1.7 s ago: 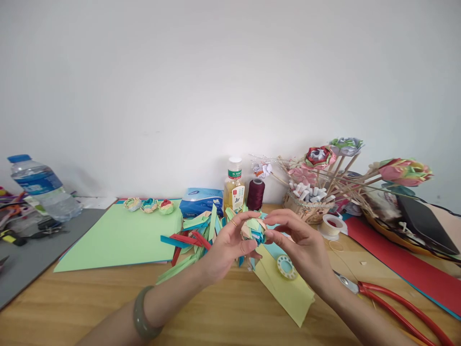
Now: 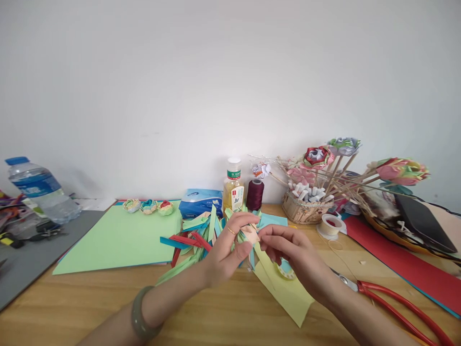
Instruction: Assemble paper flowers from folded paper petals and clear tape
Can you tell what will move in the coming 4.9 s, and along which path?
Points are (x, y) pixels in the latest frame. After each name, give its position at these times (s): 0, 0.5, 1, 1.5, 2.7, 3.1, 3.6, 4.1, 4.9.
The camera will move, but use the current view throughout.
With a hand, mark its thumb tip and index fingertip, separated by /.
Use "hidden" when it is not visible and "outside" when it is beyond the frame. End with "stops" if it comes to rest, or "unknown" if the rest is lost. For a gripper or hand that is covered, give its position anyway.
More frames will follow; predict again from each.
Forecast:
blue, green and peach paper flower: (249, 234) (247, 233) (247, 233) (248, 235) (249, 235) (248, 233) (248, 235) (248, 237) (261, 261)
left hand: (251, 241)/(262, 221) (249, 245)/(269, 229) (246, 242)/(266, 231) (248, 244)/(268, 234) (250, 243)/(266, 229) (250, 243)/(265, 228) (250, 246)/(265, 230) (251, 246)/(266, 231) (259, 269)/(273, 255)
right hand: (259, 235)/(259, 246) (260, 237)/(258, 245) (257, 237)/(254, 246) (257, 243)/(254, 248) (261, 229)/(258, 245) (257, 235)/(259, 245) (262, 229)/(259, 243) (258, 231)/(255, 244) (274, 264)/(269, 272)

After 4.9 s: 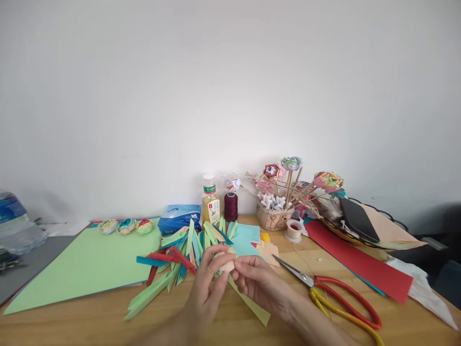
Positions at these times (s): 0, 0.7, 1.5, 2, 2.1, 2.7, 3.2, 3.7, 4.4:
blue, green and peach paper flower: (225, 263) (226, 279) (220, 281) (226, 280) (227, 279) (228, 279) (229, 282) (224, 292) (224, 296)
left hand: (224, 271)/(236, 257) (229, 274)/(237, 277) (228, 276)/(237, 279) (228, 276)/(241, 266) (228, 276)/(239, 262) (228, 275)/(243, 269) (230, 274)/(245, 270) (223, 255)/(239, 273) (218, 253)/(236, 282)
right hand: (234, 263)/(232, 272) (231, 276)/(231, 281) (230, 277)/(228, 281) (232, 275)/(230, 280) (232, 274)/(231, 280) (231, 275)/(229, 279) (230, 273)/(232, 284) (231, 280)/(227, 276) (228, 279)/(225, 286)

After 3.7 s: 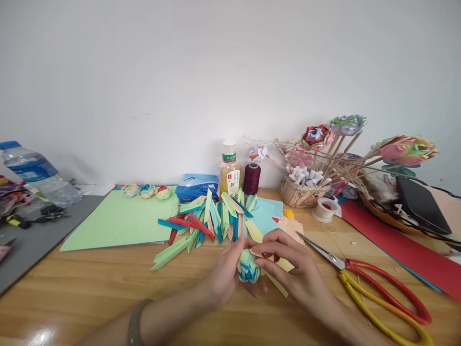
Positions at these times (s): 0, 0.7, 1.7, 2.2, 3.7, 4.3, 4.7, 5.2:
blue, green and peach paper flower: (249, 266) (248, 269) (248, 243) (248, 239) (250, 238) (256, 242) (264, 252) (259, 257)
left hand: (247, 230)/(263, 248) (240, 227)/(259, 256) (252, 241)/(250, 231) (256, 242)/(248, 230) (252, 250)/(252, 223) (246, 234)/(253, 225) (244, 231)/(261, 231) (263, 253)/(270, 241)
right hand: (257, 257)/(252, 252) (254, 255)/(248, 261) (261, 245)/(262, 246) (256, 246)/(263, 254) (260, 243)/(263, 239) (266, 235)/(265, 237) (272, 237)/(271, 247) (264, 250)/(263, 257)

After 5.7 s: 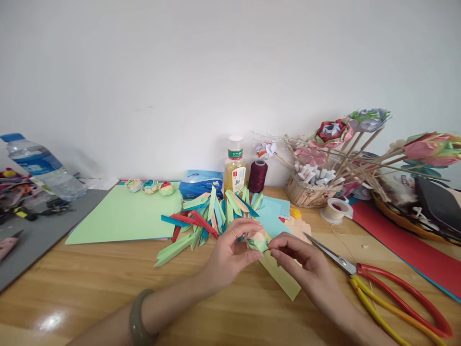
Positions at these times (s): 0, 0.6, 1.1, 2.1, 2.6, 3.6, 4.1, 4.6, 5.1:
blue, green and peach paper flower: (258, 241) (256, 244) (256, 245) (257, 246) (259, 248) (260, 264) (256, 266) (254, 277) (254, 277)
left hand: (262, 254)/(263, 231) (263, 257)/(264, 240) (263, 257)/(263, 237) (264, 258)/(268, 240) (263, 260)/(268, 244) (255, 237)/(264, 255) (253, 229)/(270, 267) (244, 226)/(271, 266) (244, 228)/(266, 276)
right hand: (270, 248)/(268, 256) (263, 250)/(265, 256) (265, 247)/(267, 260) (260, 252)/(270, 260) (259, 259)/(270, 262) (268, 250)/(268, 259) (266, 239)/(267, 254) (257, 270)/(256, 269) (262, 268)/(255, 270)

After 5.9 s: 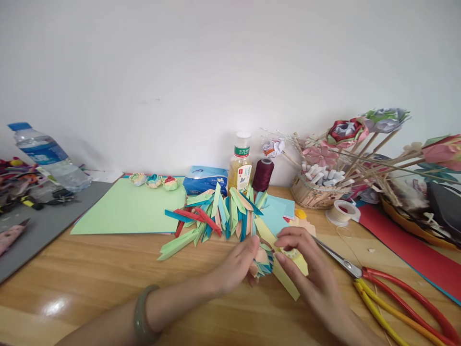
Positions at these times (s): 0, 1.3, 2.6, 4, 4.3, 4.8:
blue, green and peach paper flower: (262, 260) (264, 246) (266, 247) (253, 240) (264, 256) (268, 251)
left hand: (260, 233)/(269, 251) (277, 264)/(266, 231) (278, 267)/(271, 233) (263, 255)/(253, 228) (260, 267)/(264, 245) (259, 233)/(271, 234)
right hand: (278, 253)/(275, 255) (282, 259)/(278, 256) (288, 260)/(278, 260) (287, 265)/(280, 266) (276, 261)/(281, 266) (280, 249)/(278, 255)

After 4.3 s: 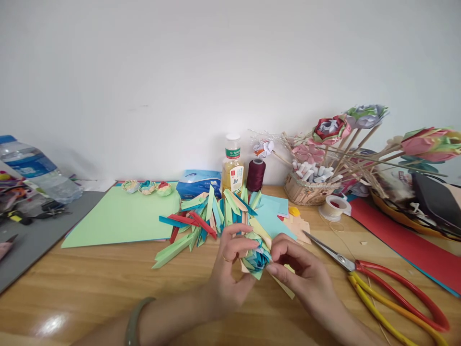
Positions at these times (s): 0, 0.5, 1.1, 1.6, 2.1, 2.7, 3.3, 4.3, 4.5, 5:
blue, green and peach paper flower: (256, 257) (261, 251) (255, 236) (255, 238) (258, 248) (257, 245) (253, 243) (255, 244) stops
left hand: (254, 268)/(255, 245) (251, 234)/(264, 233) (258, 248)/(258, 228) (259, 256)/(260, 236) (265, 269)/(264, 242) (260, 258)/(260, 236) (257, 254)/(252, 232) (260, 254)/(253, 235) stops
right hand: (268, 261)/(273, 265) (272, 248)/(270, 255) (270, 245)/(269, 256) (266, 243)/(263, 251) (269, 244)/(273, 260) (268, 242)/(272, 258) (265, 246)/(264, 253) (263, 248)/(268, 261) stops

